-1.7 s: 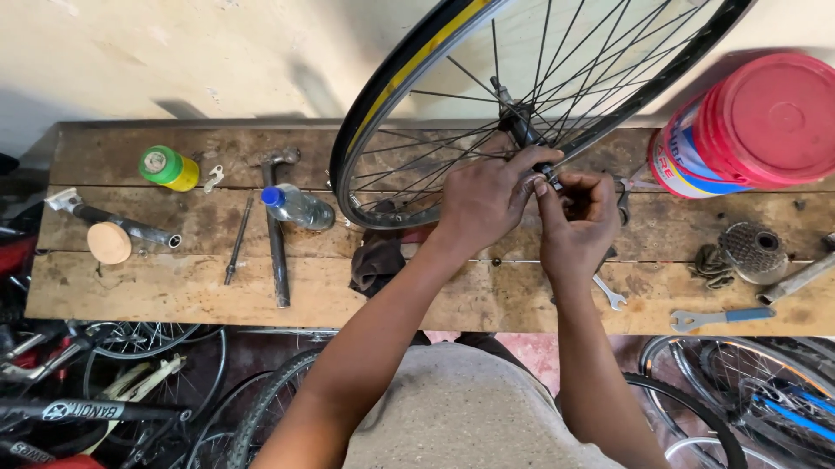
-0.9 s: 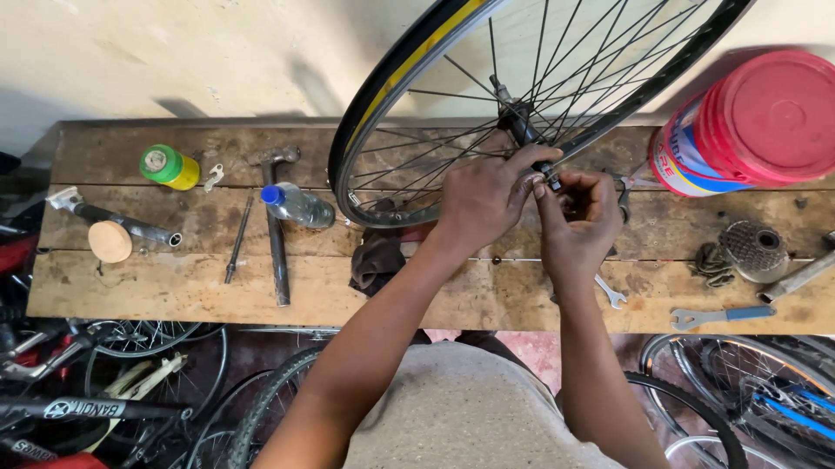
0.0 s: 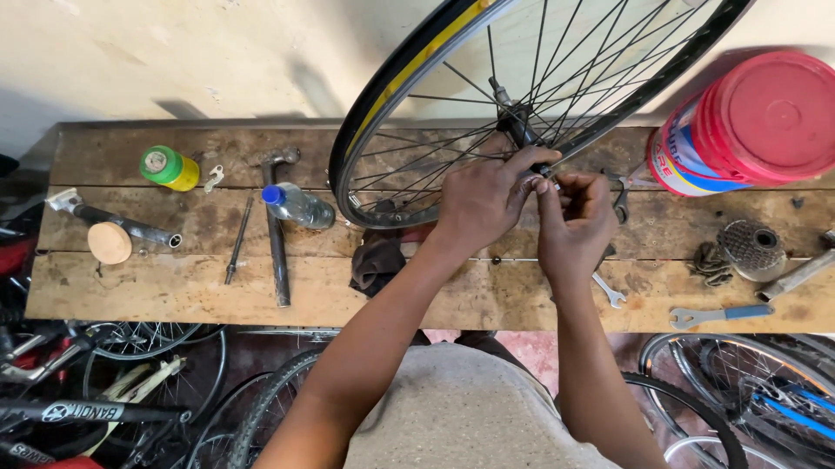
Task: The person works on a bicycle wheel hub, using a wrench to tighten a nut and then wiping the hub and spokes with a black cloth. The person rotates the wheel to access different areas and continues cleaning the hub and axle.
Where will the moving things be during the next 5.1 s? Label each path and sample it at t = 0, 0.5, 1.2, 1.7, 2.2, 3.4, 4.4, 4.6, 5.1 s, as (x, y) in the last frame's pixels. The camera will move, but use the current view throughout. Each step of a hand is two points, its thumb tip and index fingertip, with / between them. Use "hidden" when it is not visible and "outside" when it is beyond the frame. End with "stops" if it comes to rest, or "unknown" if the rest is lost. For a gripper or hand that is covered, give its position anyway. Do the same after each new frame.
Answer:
right hand: (550, 177)/(564, 179) (545, 179)/(564, 178) (562, 178)/(563, 185) (540, 180)/(573, 174) (558, 176)/(566, 181) (572, 172)/(575, 166) (550, 174)/(562, 164) (560, 181)/(567, 169) (560, 202)/(575, 170)

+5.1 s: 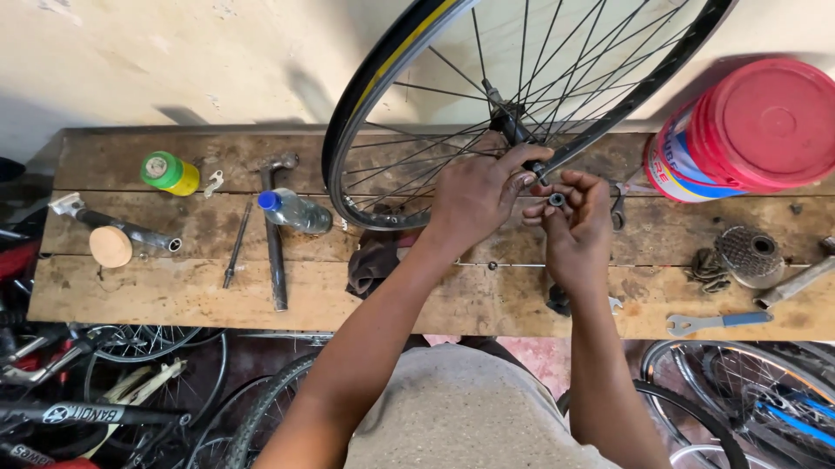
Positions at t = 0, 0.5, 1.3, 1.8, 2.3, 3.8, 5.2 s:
dark axle spacer nut: (556, 199) (543, 187) stops
right hand: (552, 209)/(566, 177) (546, 195)/(577, 153) (537, 183)/(555, 180) (545, 183)/(558, 180) (552, 185)/(559, 183) (528, 218)/(518, 205) (545, 213)/(539, 198)

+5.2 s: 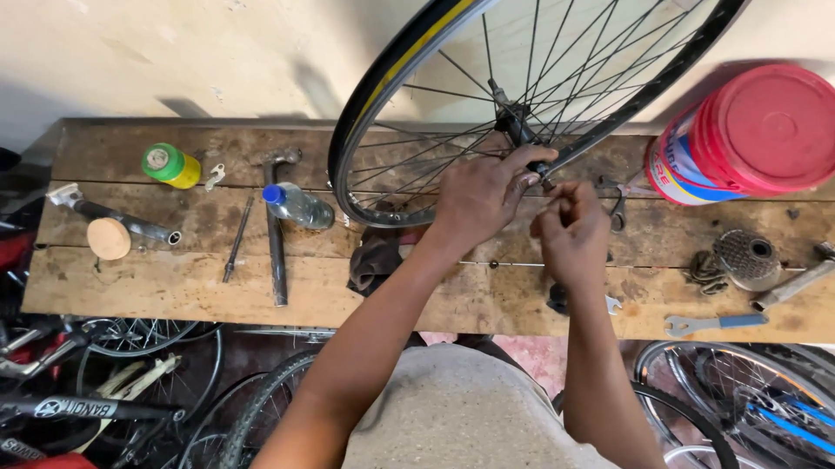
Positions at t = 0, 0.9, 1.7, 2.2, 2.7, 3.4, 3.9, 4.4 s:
bicycle wheel with yellow rim tape: (513, 120) (512, 122) (507, 126) (500, 129) (487, 138) (563, 205) (565, 261) (565, 240)
dark axle spacer nut: (548, 185) (548, 184) (531, 177) (528, 179) (523, 186) hidden hidden hidden
left hand: (530, 173)/(548, 153) (532, 178)/(551, 152) (513, 180)/(542, 158) (508, 182)/(538, 159) (521, 221)/(526, 173) (545, 269)/(551, 240) (531, 282)/(535, 275) (364, 217)/(402, 217)
right hand: (553, 212)/(548, 197) (562, 207)/(553, 194) (532, 187)/(544, 185) (517, 202)/(540, 191) (523, 215)/(543, 198) (632, 218)/(563, 220) (567, 251)/(567, 223) (553, 233)/(585, 199)

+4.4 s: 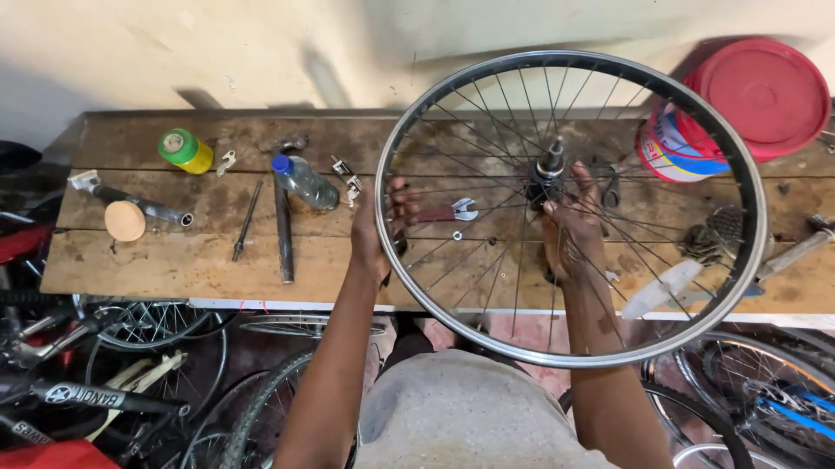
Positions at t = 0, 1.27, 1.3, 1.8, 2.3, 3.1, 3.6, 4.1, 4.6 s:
bicycle wheel with yellow rim tape: (555, 193) (525, 132) (523, 130) (511, 78) (512, 64) stops
black cloth: (557, 211) (557, 211) (557, 211) (557, 211) (553, 209) (514, 214) (566, 212) (606, 207) (606, 207)
dark brown rag: (395, 248) (395, 248) (395, 248) (395, 248) (395, 248) (395, 248) (395, 248) (385, 221) (408, 167)
left hand: (366, 179)/(402, 182) (512, 178)/(506, 163) (513, 175)/(505, 161) (497, 114)/(492, 103) (498, 94)/(493, 82) (512, 252)/(522, 237) (534, 245)/(556, 249) (387, 223)/(376, 222) (412, 159)/(428, 157)
right hand: (546, 197)/(575, 165) (619, 236)/(586, 207) (621, 238)/(580, 214) (548, 202)/(562, 188) (554, 218)/(581, 205) (504, 213)/(514, 216) (599, 188)/(589, 197) (468, 209)/(476, 205) (378, 217)/(412, 155)

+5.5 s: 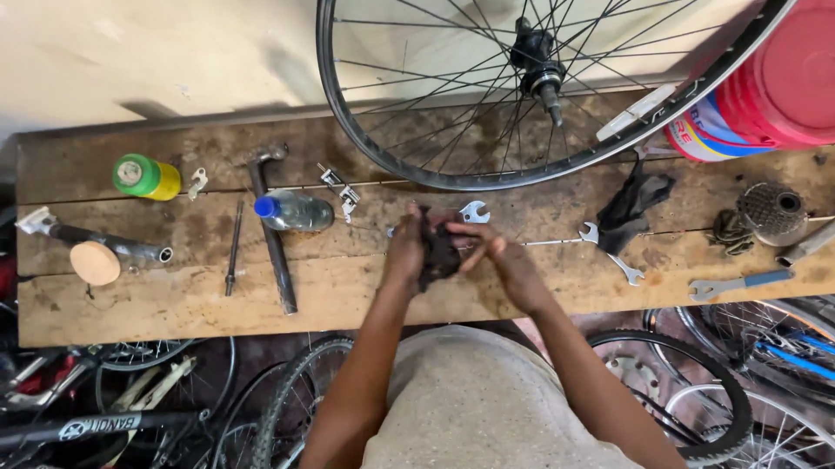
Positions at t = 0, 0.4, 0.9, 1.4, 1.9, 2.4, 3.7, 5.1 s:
bicycle wheel with yellow rim tape: (536, 59) (536, 59) (536, 59) (536, 59) (536, 59) (536, 59) (539, 56) (551, 108)
dark brown rag: (438, 250) (394, 263) stops
small silver washer: (469, 246) (469, 246) (471, 245) (492, 210) (553, 136) (560, 112) hidden hidden
small dark locknut: (509, 247) (509, 247) (509, 245) (528, 226) (561, 177) (559, 166) (565, 128) (614, 168)
left hand: (432, 199)/(461, 230) (436, 226)/(431, 213) (478, 250)/(475, 241) (495, 216)/(498, 209) (548, 132)/(551, 116) (549, 114)/(551, 100) (517, 104)/(500, 68) (546, 177)/(545, 148)
right hand: (496, 233)/(450, 224) (513, 251)/(517, 237) (510, 250)/(514, 243) (526, 233)/(528, 212) (549, 179)/(571, 141) (549, 168)/(573, 123) (573, 127)/(587, 118) (637, 164)/(612, 182)

